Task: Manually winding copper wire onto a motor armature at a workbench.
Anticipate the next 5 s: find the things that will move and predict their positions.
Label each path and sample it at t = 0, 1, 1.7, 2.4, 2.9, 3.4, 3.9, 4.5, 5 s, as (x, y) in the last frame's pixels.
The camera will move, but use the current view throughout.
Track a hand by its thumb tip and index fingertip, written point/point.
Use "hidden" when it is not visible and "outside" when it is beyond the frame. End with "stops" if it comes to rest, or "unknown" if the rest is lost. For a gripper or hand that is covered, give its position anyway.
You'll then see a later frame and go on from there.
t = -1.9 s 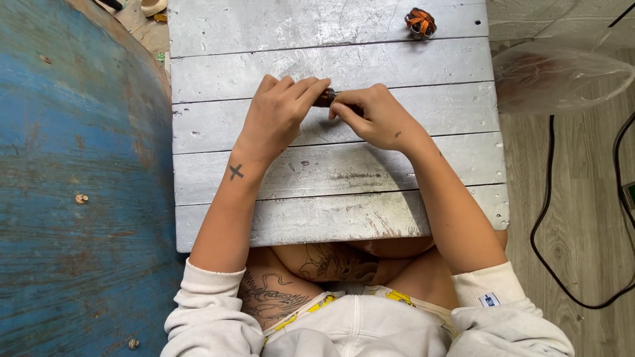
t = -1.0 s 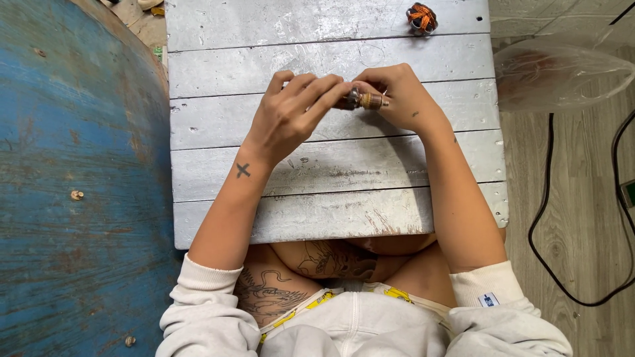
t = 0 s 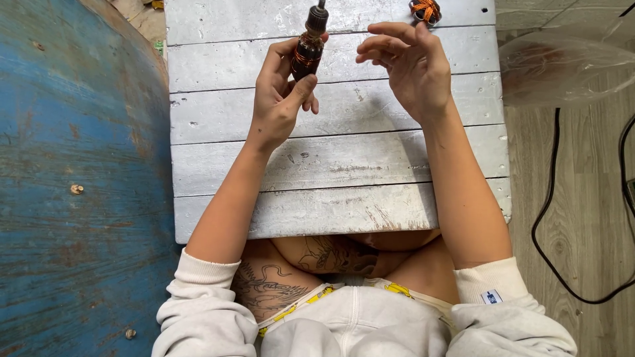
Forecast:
dark motor armature with copper windings: (309, 53) (257, 39) (274, 41) (283, 46) (316, 64) (302, 54) (293, 50) (296, 51) (300, 55)
thin copper wire strand: (351, 91) (346, 92) (334, 85) (336, 91) (339, 96) (341, 100) (348, 105) (352, 94) (343, 99)
left hand: (319, 77)/(307, 42) (267, 50)/(254, 17) (288, 61)/(270, 22) (288, 64)/(285, 30) (322, 90)/(317, 53) (308, 74)/(303, 41) (299, 68)/(295, 36) (303, 70)/(299, 39) (306, 73)/(302, 41)
right hand: (423, 27)/(370, 30) (364, 70)/(362, 37) (341, 75)/(348, 33) (340, 71)/(338, 36) (323, 98)/(356, 14) (349, 69)/(347, 28) (365, 62)/(356, 48) (364, 79)/(377, 96) (351, 83)/(368, 92)

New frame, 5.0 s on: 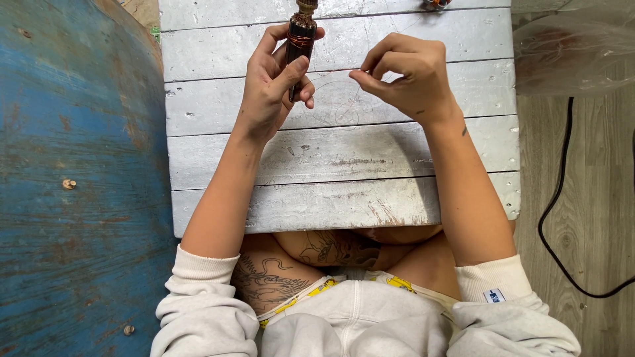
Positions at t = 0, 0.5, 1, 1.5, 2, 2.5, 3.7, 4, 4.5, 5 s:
dark motor armature with copper windings: (301, 42) (305, 44) (307, 47) (301, 41) (292, 40) (288, 35) (287, 36) (285, 33) (287, 34) (296, 37)
left hand: (307, 62)/(302, 27) (311, 65)/(306, 29) (313, 68)/(309, 32) (306, 61)/(301, 25) (299, 59)/(295, 24) (295, 55)/(290, 20) (294, 54)/(290, 19) (292, 52)/(288, 17) (294, 54)/(290, 19) (302, 58)/(298, 25)
right hand: (354, 73)/(372, 82) (357, 67)/(346, 65) (367, 50)/(365, 43) (365, 65)/(362, 51) (363, 44)/(367, 15) (372, 59)/(354, 59) (364, 53)/(356, 61) (357, 63)/(345, 77) (359, 55)/(361, 61) (376, 33)/(374, 35)

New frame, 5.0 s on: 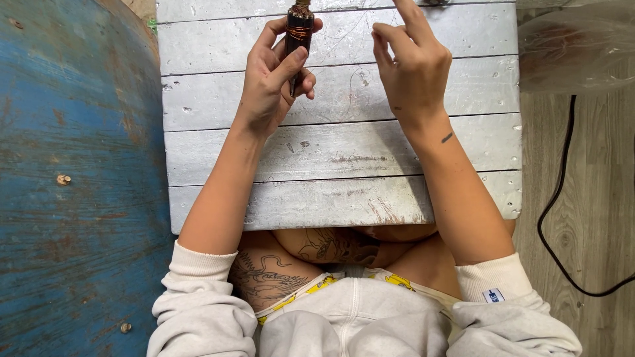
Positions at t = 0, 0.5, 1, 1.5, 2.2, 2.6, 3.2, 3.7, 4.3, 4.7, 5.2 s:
dark motor armature with copper windings: (299, 33) (310, 38) (374, 55) (335, 46) (279, 12) (360, 71) (374, 91) (305, 39) (286, 33) (288, 32) (292, 34)
left hand: (305, 54)/(301, 20) (319, 62)/(309, 22) (372, 94)/(377, 29) (345, 86)/(332, 21) (291, 37)/outside (344, 63)/(358, 30) (361, 75)/(381, 66) (327, 54)/(309, 15) (305, 45)/(293, 13) (305, 46)/(293, 11) (312, 48)/(300, 14)
right hand: (380, 29)/(378, 31) (436, 8)/(429, 14) (478, 1)/outside (360, 96)/(338, 98) (370, 65)/(380, 70) (374, 35)/(371, 37) (389, 32)/(390, 32) (371, 58)/(361, 31) (375, 52)/(369, 38) (379, 51)/(372, 43) (377, 56)/(382, 57)

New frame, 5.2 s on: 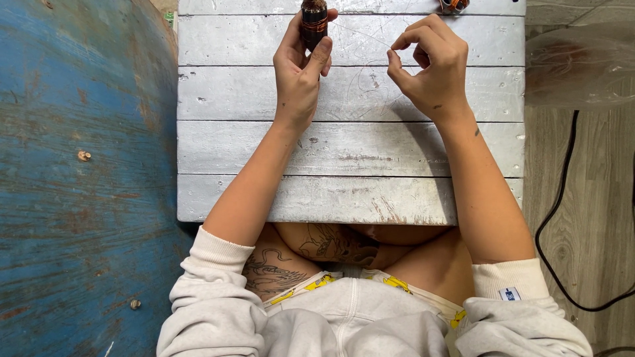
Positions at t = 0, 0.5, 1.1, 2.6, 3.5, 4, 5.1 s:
dark motor armature with copper windings: (314, 25) (307, 23) (348, 43) (331, 33) (335, 36) (334, 35) (325, 31)
left hand: (332, 40)/(323, 6) (326, 38)/(316, 3) (362, 64)/(354, 21) (337, 53)/(343, 20) (346, 57)/(349, 25) (347, 56)/(349, 20) (331, 48)/(340, 20)
right hand: (392, 52)/(398, 52) (404, 39)/(401, 41) (379, 54)/(376, 55) (368, 60)/(378, 64) (375, 75)/(371, 63) (370, 74)/(375, 68) (376, 81)/(381, 78)

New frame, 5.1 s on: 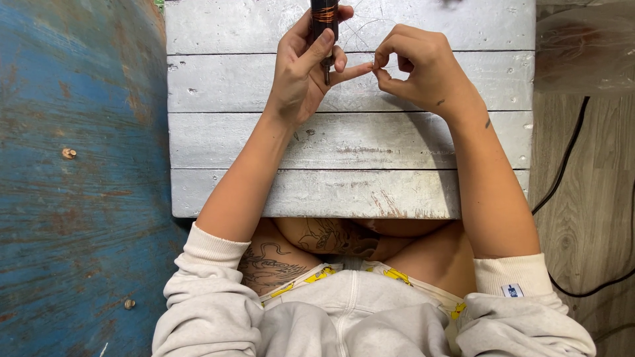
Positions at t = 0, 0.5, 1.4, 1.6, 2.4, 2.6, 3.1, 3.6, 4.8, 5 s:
dark motor armature with copper windings: (324, 17) (324, 17) (338, 26) (342, 29) (339, 28) (342, 30) (332, 24) (330, 23) (339, 29) (335, 24)
left hand: (331, 35)/(340, 5) (330, 32)/(340, 5) (350, 47)/(357, 13) (352, 49)/(360, 15) (349, 48)/(356, 11) (352, 51)/(359, 14) (340, 40)/(348, 7) (337, 38)/(346, 6) (349, 48)/(356, 12) (345, 44)/(352, 7)
right hand: (378, 71)/(383, 68) (373, 77)/(379, 71) (373, 77)/(376, 77) (369, 75)/(370, 73) (372, 69)/(381, 65) (373, 71)/(384, 68) (365, 64)/(385, 62) (365, 59)/(380, 53) (369, 77)/(367, 77) (369, 71)/(370, 54)

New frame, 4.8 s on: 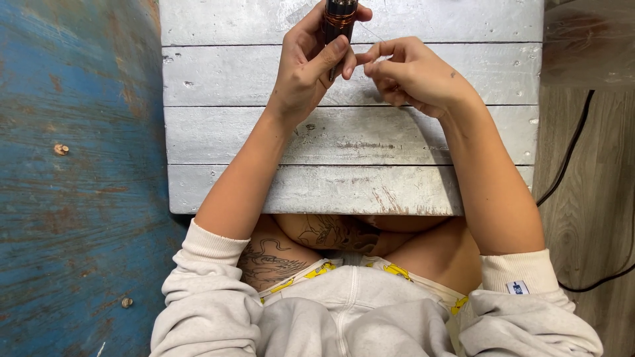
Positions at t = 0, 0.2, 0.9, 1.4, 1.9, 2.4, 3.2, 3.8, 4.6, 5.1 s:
dark motor armature with copper windings: (338, 22) (335, 16) (310, 11) (291, 7) (286, 6) (269, 2) (373, 51) (399, 78) (330, 7) (317, 4)
thin copper wire strand: (369, 38) (364, 35) (361, 41) (361, 34) (354, 38) (347, 35) hidden hidden hidden hidden
left hand: (349, 42)/(356, 4) (345, 37)/outside (312, 24)/outside (287, 7)/outside outside outside (357, 47)/(369, 22) (389, 57)/(416, 44) (342, 29)/outside (317, 30)/outside
right hand: (369, 72)/(368, 72) (369, 65)/(371, 48) (403, 21)/(394, 9) (409, 20)/outside (414, 20)/outside (366, 57)/(359, 48) (410, 20)/(404, 21) (410, 42)/(403, 32) (374, 57)/(374, 8) (376, 200)/(388, 177)

